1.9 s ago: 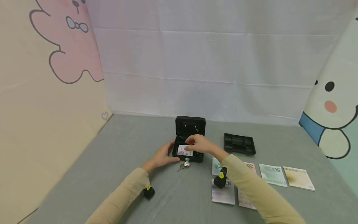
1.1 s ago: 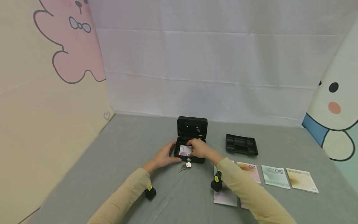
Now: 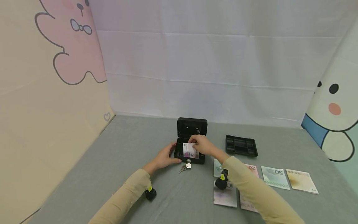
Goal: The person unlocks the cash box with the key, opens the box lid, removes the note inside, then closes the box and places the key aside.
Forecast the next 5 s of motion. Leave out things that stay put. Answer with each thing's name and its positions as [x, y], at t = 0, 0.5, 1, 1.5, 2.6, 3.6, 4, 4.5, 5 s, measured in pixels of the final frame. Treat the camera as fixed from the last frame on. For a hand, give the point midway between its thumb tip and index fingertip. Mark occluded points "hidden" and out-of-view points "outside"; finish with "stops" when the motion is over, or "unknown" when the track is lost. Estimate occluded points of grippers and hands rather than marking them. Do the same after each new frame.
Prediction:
purple 5-yuan banknote: [191, 151] [196, 145] [210, 144] [239, 153] [281, 190] [289, 203] stops
right hand: [190, 145] [195, 138] [208, 137] [233, 146] [273, 179] [280, 192] [283, 188] [264, 160] [244, 145]

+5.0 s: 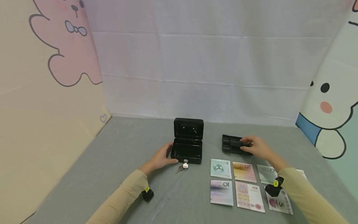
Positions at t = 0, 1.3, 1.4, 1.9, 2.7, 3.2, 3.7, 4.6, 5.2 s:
black plastic coin tray: [235, 144] [233, 144] [233, 144] [229, 141] [202, 140] [186, 144] [183, 148] [183, 149] [187, 149]
right hand: [240, 145] [237, 147] [237, 147] [232, 144] [205, 143] [188, 144] [186, 149] [186, 150] [200, 134]

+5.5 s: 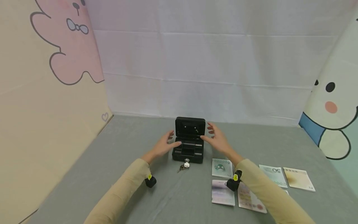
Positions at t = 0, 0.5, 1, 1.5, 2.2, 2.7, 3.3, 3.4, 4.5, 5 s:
black metal cash box: [189, 141] [189, 141] [189, 142] [188, 144] [188, 147] stops
left hand: [176, 136] [179, 124] [178, 127] [176, 132] [175, 140] [176, 146] stops
right hand: [203, 129] [200, 127] [201, 130] [203, 132] [201, 143] [200, 151] [200, 151] [200, 151] [186, 167] [184, 168]

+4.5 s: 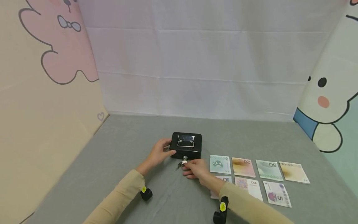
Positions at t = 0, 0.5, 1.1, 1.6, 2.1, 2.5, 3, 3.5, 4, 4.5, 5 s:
silver keys on a ring: [183, 164] [183, 165] [184, 164] [183, 165] [183, 165] [182, 167] [181, 168] [180, 168] [181, 169] [180, 170] [179, 173]
right hand: [184, 165] [182, 166] [186, 165] [185, 166] [186, 165] [185, 164] [185, 164] [185, 164] [185, 163] [184, 164] [183, 173]

